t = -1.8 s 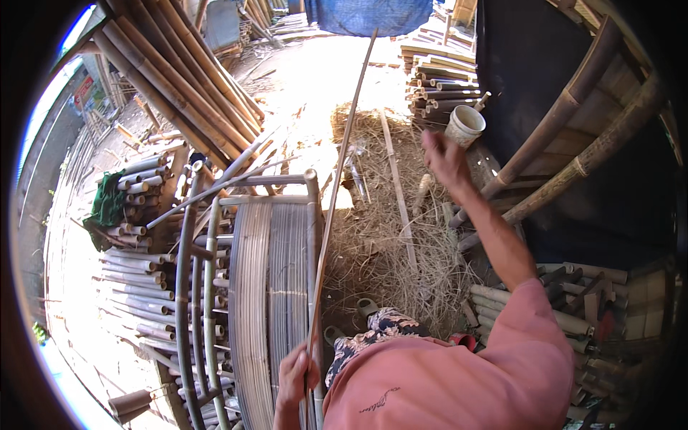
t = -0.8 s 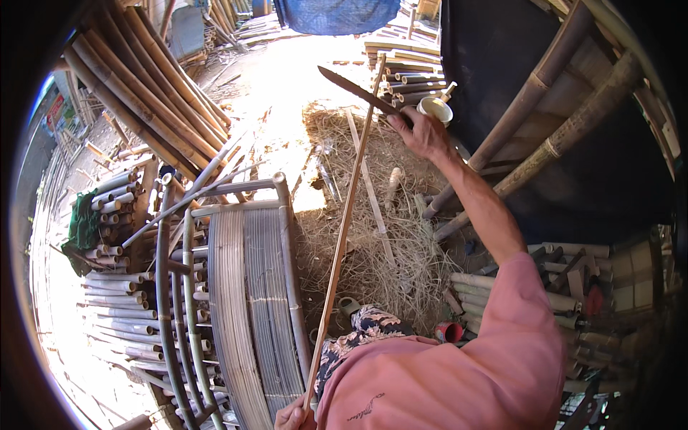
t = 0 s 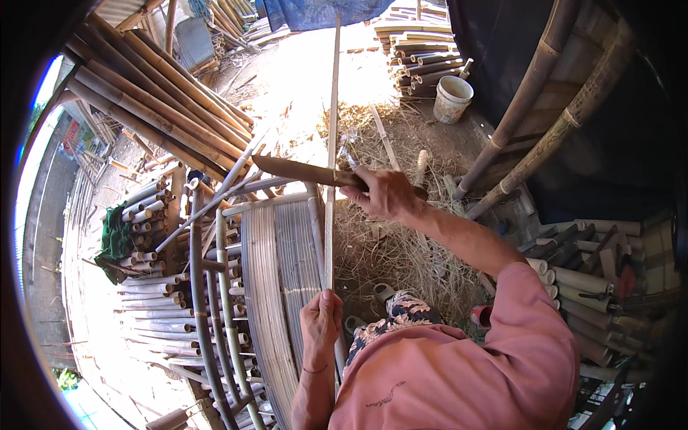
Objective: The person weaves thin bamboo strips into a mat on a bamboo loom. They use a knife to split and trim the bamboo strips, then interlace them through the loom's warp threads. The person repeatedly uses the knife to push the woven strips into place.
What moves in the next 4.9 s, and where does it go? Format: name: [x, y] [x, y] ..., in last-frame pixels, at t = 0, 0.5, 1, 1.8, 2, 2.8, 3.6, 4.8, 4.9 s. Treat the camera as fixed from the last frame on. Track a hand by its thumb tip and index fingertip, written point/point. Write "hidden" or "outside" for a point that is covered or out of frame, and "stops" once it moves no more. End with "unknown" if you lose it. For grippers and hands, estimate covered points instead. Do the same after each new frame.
long knife with wooden handle: [326, 175] [393, 96] [377, 134] [339, 158] [308, 149] [341, 165] [313, 263] [388, 105] [363, 141]
thin narrow bamboo strip: [330, 226] [362, 225] [195, 232] [304, 254] [309, 242] [333, 251] [302, 253] [332, 227] [314, 247]
left hand: [326, 291]/[341, 307] [332, 370]/[340, 382] [236, 323]/[242, 317] [292, 312]/[275, 301] [308, 309]/[317, 303] [342, 349]/[338, 337] [312, 299]/[323, 298] [321, 378]/[330, 367] [316, 360]/[324, 343]
right hand: [342, 195]/[362, 189] [404, 111]/[415, 118] [372, 144]/[379, 154] [324, 178]/[327, 185] [319, 173]/[332, 171] [351, 178]/[369, 180] [329, 277]/[345, 268] [381, 107]/[391, 131] [365, 147]/[376, 164]

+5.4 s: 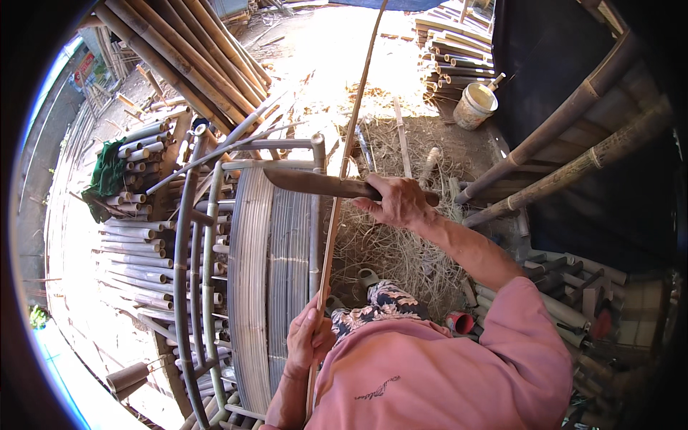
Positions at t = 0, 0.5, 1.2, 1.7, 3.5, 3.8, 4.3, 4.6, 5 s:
long knife with wooden handle: [339, 187] [417, 112] [348, 140] [365, 132] [323, 231] [330, 218] [414, 102] [400, 135] [438, 95]
thin narrow bamboo strip: [334, 220] [312, 228] [331, 218] [343, 207] [323, 209] [335, 225] [371, 226] [367, 222] [342, 218]
left hand: [311, 309]/[328, 291] [298, 356]/[315, 340] [316, 336]/[327, 341] [326, 350]/[329, 343] [319, 272]/[324, 268] [330, 280]/[334, 274] [318, 370]/[330, 374] [311, 369]/[321, 380] [317, 337]/[323, 334]
right hand: [357, 200]/[376, 193] [419, 118]/[425, 136] [365, 161]/[379, 167] [346, 151]/[350, 165] [340, 228]/[358, 214] [350, 229]/[366, 212] [427, 114]/[435, 113] [428, 131]/[438, 126] [443, 113]/[445, 127]

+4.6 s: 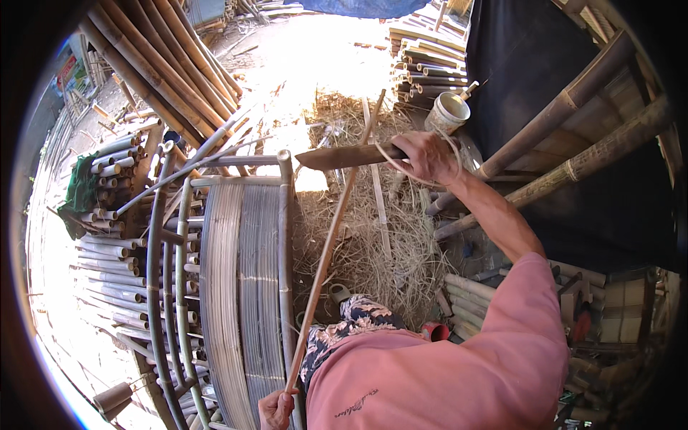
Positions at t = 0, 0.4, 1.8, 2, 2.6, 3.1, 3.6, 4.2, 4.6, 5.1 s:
long knife with wooden handle: [360, 155] [400, 110] [368, 127] [422, 99] [337, 230] [297, 217] [317, 172] [388, 119] [426, 130] [354, 210]
thin narrow bamboo strip: [329, 245] [304, 243] [323, 239] [329, 241] [255, 252] [285, 252] [305, 247] [350, 238] [288, 307] [109, 368]
left hand: [283, 393]/[295, 403] [287, 363]/[293, 359] [307, 354]/[316, 346] [292, 394]/[305, 392] [264, 279]/[268, 268] [292, 290]/[299, 288] [311, 312]/[307, 298] [322, 380]/[322, 369] [288, 386]/[295, 387] [89, 363]/[103, 361]
right hand: [388, 150]/[400, 142] [405, 130]/[409, 143] [378, 146]/[390, 151] [420, 104]/[429, 115] [350, 243]/[368, 223] [311, 234]/[334, 227] [331, 192]/[351, 191] [397, 130]/[409, 140] [418, 135]/[433, 147] [352, 223]/[361, 220]

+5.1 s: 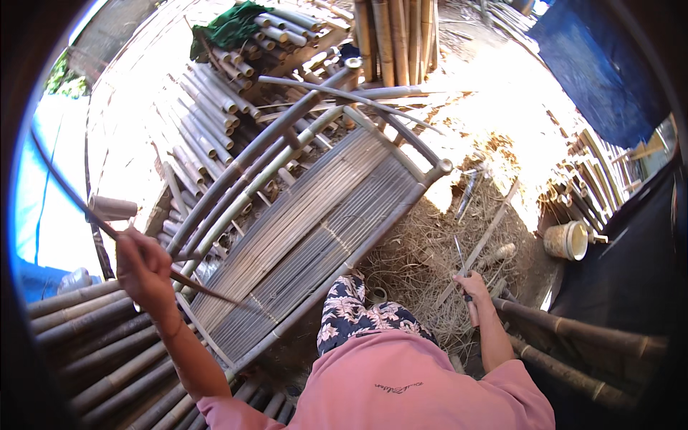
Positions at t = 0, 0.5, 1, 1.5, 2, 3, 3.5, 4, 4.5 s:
long knife with wooden handle: [463, 267] [448, 157] [408, 109] [370, 114] [370, 114] [363, 148] [354, 148] [355, 148] [360, 161]
thin narrow bamboo strip: [145, 256] [259, 223] [263, 226] [248, 229] [273, 196] [309, 171] [305, 173] [302, 177] hidden
left hand: [120, 235]/[141, 242] [163, 269]/[172, 261] [233, 254]/[239, 252] [224, 256]/[230, 257] [254, 192]/[239, 191] [293, 180]/[285, 195] [291, 175]/[284, 191] [291, 191]/[278, 187] [261, 110]/[262, 118]
right hand: [455, 276]/[461, 278] [449, 145]/[438, 156] [396, 104]/[397, 115] [357, 116]/[361, 125] [357, 119]/[361, 129] [365, 161]/[364, 147] [357, 160]/[357, 148] [360, 160]/[358, 148] [365, 176]/[365, 160]

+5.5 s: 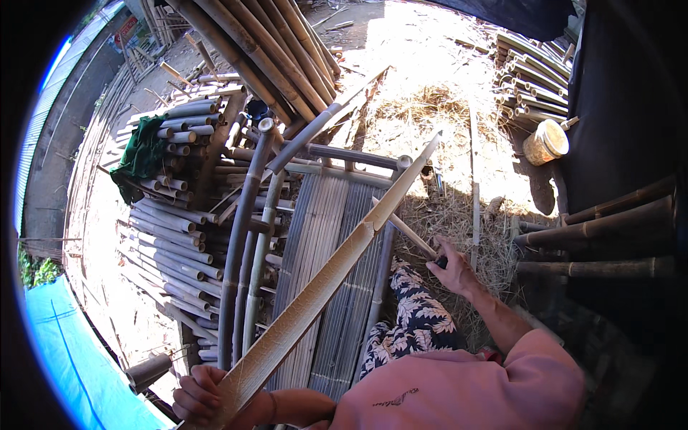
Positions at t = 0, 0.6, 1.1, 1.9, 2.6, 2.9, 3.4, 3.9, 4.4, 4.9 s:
long knife with wooden handle: [421, 244] [456, 269] [563, 344] [585, 376] [606, 342] [611, 332] [611, 324] [628, 268] [555, 194] [633, 218]
wide split bamboo slat: [360, 236] [431, 286] [546, 254] [548, 296] [553, 263] [555, 258] [558, 244] [567, 214] [554, 178] [586, 180]
left hand: [195, 427]/[209, 419] [417, 427]/[416, 374] [604, 340]/[618, 331] [583, 368]/[593, 372] [645, 342]/[652, 323] unknown
right hand: [430, 266]/[440, 235] [455, 286]/[464, 266] [551, 368]/[553, 349] [569, 398]/[574, 386] [593, 363]/[589, 351] [593, 356]/[588, 348] [594, 351]/[589, 342] [611, 294]/[609, 287] [550, 208]/[546, 212] [618, 249]/[618, 244]

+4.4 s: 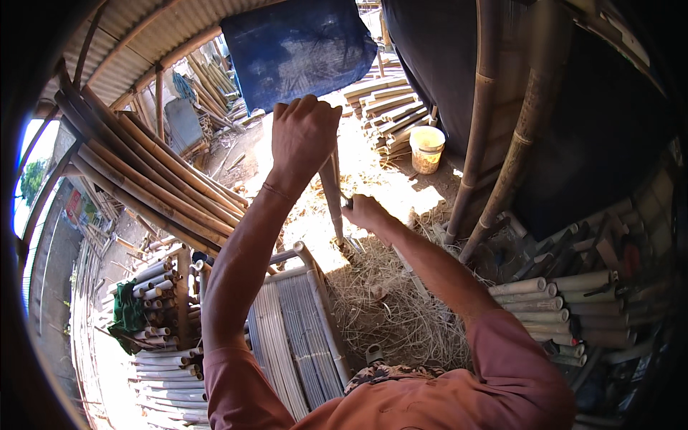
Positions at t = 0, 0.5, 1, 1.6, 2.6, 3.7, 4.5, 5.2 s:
long knife with wooden handle: [343, 196] [340, 158] [398, 184] [406, 259] [403, 284] [398, 290] [403, 312] hidden
wide split bamboo slat: [331, 188] [318, 166] [387, 196] [396, 209] [387, 207] [376, 230] [361, 239] [292, 341]
left hand: [337, 111]/[327, 118] [314, 18]/[311, 19] [394, 82]/[391, 86] [406, 110]/[400, 108] [396, 222]/[394, 222] [385, 216]/[384, 219] [367, 224]/[366, 226] [126, 385]/[128, 381]
right hand: [341, 208]/[353, 211] [337, 189]/[356, 183] [406, 211]/[420, 205] [408, 282]/[415, 291] [402, 293]/[409, 294] [404, 298]/[411, 292] [417, 319]/[419, 315] [461, 298]/[464, 298]

